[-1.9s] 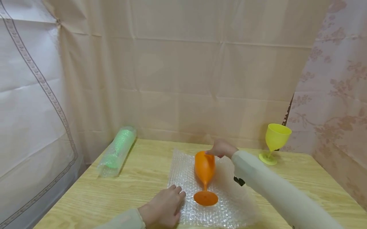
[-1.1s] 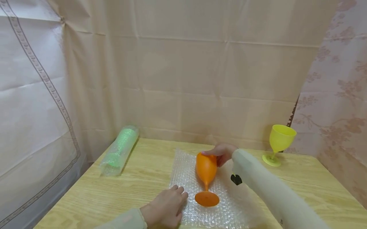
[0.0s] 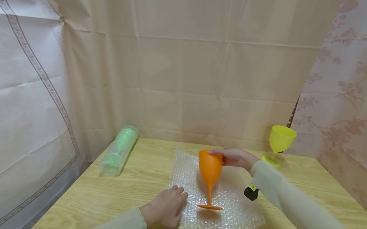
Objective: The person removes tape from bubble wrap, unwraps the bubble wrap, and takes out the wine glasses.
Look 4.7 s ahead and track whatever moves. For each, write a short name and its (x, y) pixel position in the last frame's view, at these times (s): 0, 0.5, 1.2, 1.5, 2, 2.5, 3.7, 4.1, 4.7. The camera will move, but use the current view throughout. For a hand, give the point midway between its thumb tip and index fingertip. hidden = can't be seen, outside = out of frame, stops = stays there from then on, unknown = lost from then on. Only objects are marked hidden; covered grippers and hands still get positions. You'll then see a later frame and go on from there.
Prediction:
orange plastic wine glass: (210, 173) (216, 179) (241, 179) (258, 174) (275, 153) (266, 144) (255, 140) stops
right hand: (210, 154) (217, 161) (244, 158) (261, 152) (277, 136) (269, 134) (258, 132) (263, 142) (256, 154)

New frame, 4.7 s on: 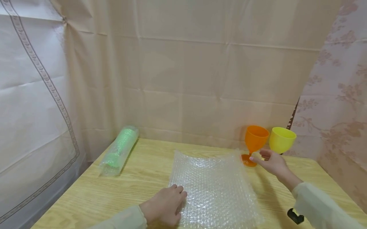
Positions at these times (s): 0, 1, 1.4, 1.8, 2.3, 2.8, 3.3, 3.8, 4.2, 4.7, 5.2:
green plastic wine glass: (122, 145) (122, 145) (122, 145) (122, 145) (124, 143) (126, 145) (132, 152) (133, 156) (138, 160) (152, 160) (174, 152)
clear bubble wrap sheet: (120, 151) (120, 151) (120, 151) (120, 151) (122, 149) (124, 150) (130, 159) (131, 164) (136, 169) (149, 169) (173, 162)
left hand: (181, 209) (184, 195) (154, 159) (123, 143) (117, 147) (120, 150) (128, 160) (131, 165) (136, 167) (149, 166) (173, 162)
right hand: (256, 155) (234, 196) (231, 207) (230, 211) (228, 216) stops

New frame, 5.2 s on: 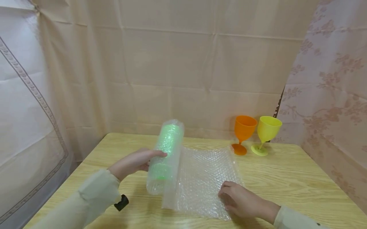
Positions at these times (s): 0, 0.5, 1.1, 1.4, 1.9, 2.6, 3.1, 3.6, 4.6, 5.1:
green plastic wine glass: (167, 148) (191, 158) (202, 166) stops
clear bubble wrap sheet: (166, 157) (190, 170) (203, 177) (205, 178) (206, 178) (206, 179) (206, 178) (207, 177) (208, 178) (215, 180)
left hand: (166, 157) (190, 168) (201, 175) (203, 175) (205, 177) (203, 178) (203, 178) (203, 177) (203, 176) (199, 176)
right hand: (222, 203) (222, 203) (223, 203) (223, 202) (224, 191) (209, 154) (205, 155) (208, 152) (212, 147) (232, 150)

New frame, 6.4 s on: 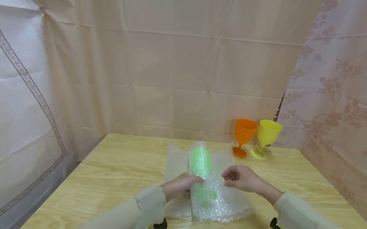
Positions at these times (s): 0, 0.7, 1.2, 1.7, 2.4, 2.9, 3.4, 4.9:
green plastic wine glass: (202, 169) (202, 167) (210, 168) (208, 167) (208, 167) (208, 167) (194, 168) (208, 164)
clear bubble wrap sheet: (212, 183) (210, 183) (208, 182) (206, 181) (202, 184) stops
left hand: (201, 181) (196, 175) (209, 171) (203, 194) (172, 200) stops
right hand: (225, 182) (228, 199) (228, 201) (229, 202) (230, 199) (210, 158) (188, 152) (210, 148)

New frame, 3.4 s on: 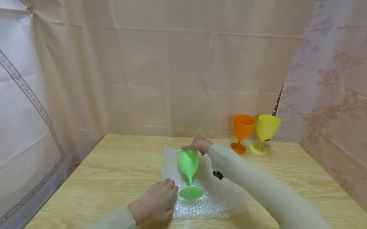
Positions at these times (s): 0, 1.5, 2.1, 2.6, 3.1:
green plastic wine glass: (189, 167) (201, 164) (227, 164) (251, 154) (263, 149)
right hand: (187, 150) (209, 146) (243, 146) unknown

